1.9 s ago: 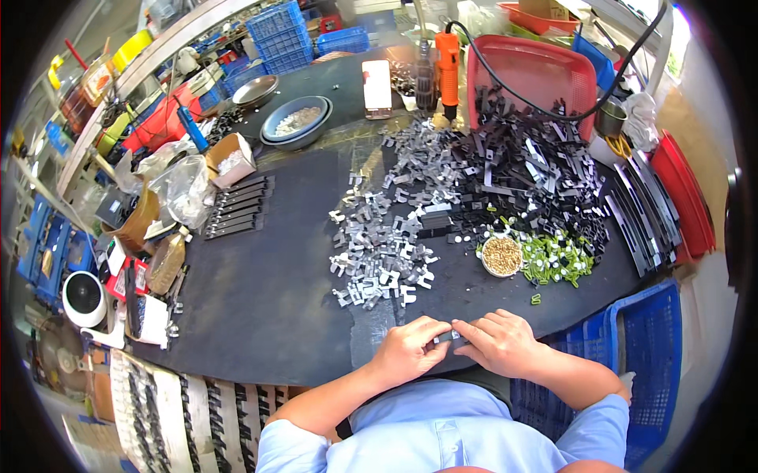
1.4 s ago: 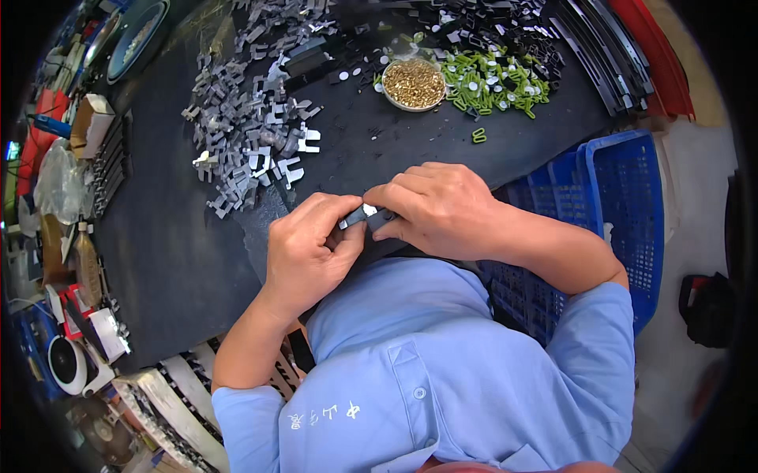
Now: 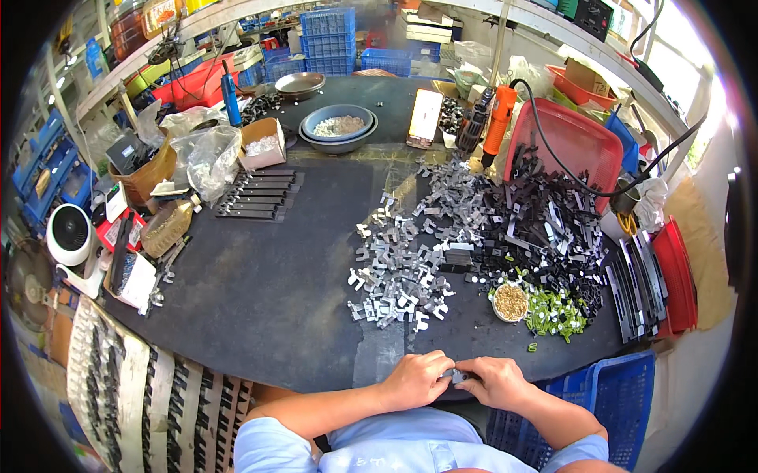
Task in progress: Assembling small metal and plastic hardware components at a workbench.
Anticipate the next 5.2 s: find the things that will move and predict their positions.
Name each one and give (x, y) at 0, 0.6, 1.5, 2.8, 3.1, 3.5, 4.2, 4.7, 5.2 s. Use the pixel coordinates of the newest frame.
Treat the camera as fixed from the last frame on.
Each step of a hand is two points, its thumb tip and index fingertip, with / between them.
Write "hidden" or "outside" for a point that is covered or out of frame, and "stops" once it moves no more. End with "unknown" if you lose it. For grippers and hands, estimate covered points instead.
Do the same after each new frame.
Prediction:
narrow dark metal strip with a hole: (457, 376) (457, 386) (510, 385) (469, 396) (451, 374) (446, 363) (437, 349) (443, 350) (444, 358)
small black plastic end clip: hidden hidden hidden (491, 366) (491, 354) (492, 358) (482, 344) (495, 343) (493, 357)
left hand: (449, 378)/(453, 366) (429, 387)/(437, 377) (490, 381)/(498, 371) (439, 401)/(444, 386) (421, 384)/(424, 369) (418, 375)/(418, 361) (411, 363)/(410, 348) (409, 360)/(411, 345) (411, 367)/(413, 351)
right hand: (457, 384)/(460, 367) (484, 398)/(484, 371) (557, 281)/(559, 276) (500, 376)/(493, 369) (502, 366)/(494, 358) (500, 369)/(495, 363) (483, 355)/(487, 326) (487, 353)/(491, 321) (520, 349)/(523, 327)

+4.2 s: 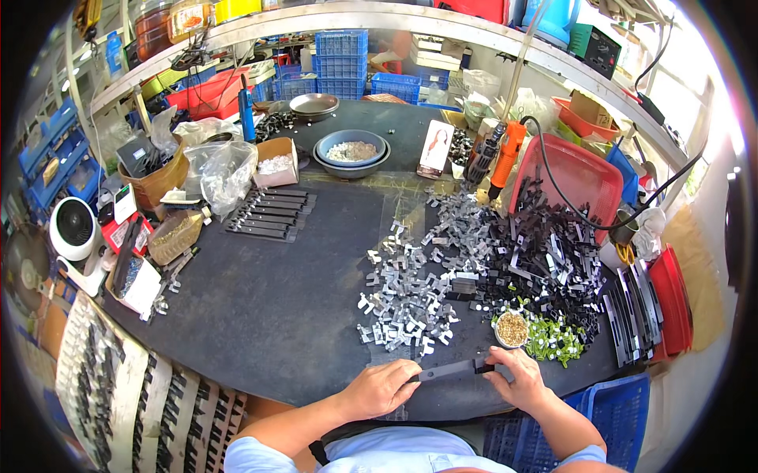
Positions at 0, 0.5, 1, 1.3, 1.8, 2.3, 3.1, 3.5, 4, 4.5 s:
narrow dark metal strip with a hole: (443, 371) (449, 373) (449, 380) (456, 384) (456, 381) (446, 382) (462, 388) (430, 356) (410, 378) (398, 370)
small black plastic end clip: (486, 368) (498, 367) (496, 379) (502, 384) (497, 379) (486, 384) (503, 388) (476, 353) hidden hidden
long wide glossy metal sleeve: hidden hidden hidden hidden hidden hidden hidden (510, 357) (476, 382) (464, 381)
left hand: (418, 384)/(418, 370) (416, 381)/(418, 367) (418, 388)/(421, 373) (428, 392)/(431, 377) (427, 389)/(431, 374) (412, 387)/(418, 373) (431, 394)/(440, 381) (388, 361)/(395, 347) (374, 378)/(376, 366) (363, 364)/(369, 353)
right hand: (486, 378)/(490, 350) (490, 376)/(495, 346) (520, 372)/(524, 352) (524, 373)/(530, 375) (525, 376)/(525, 373) (548, 371)/(555, 373) (610, 347)/(617, 342) (543, 371)/(542, 359) (517, 388)/(514, 379) (502, 393)/(498, 385)

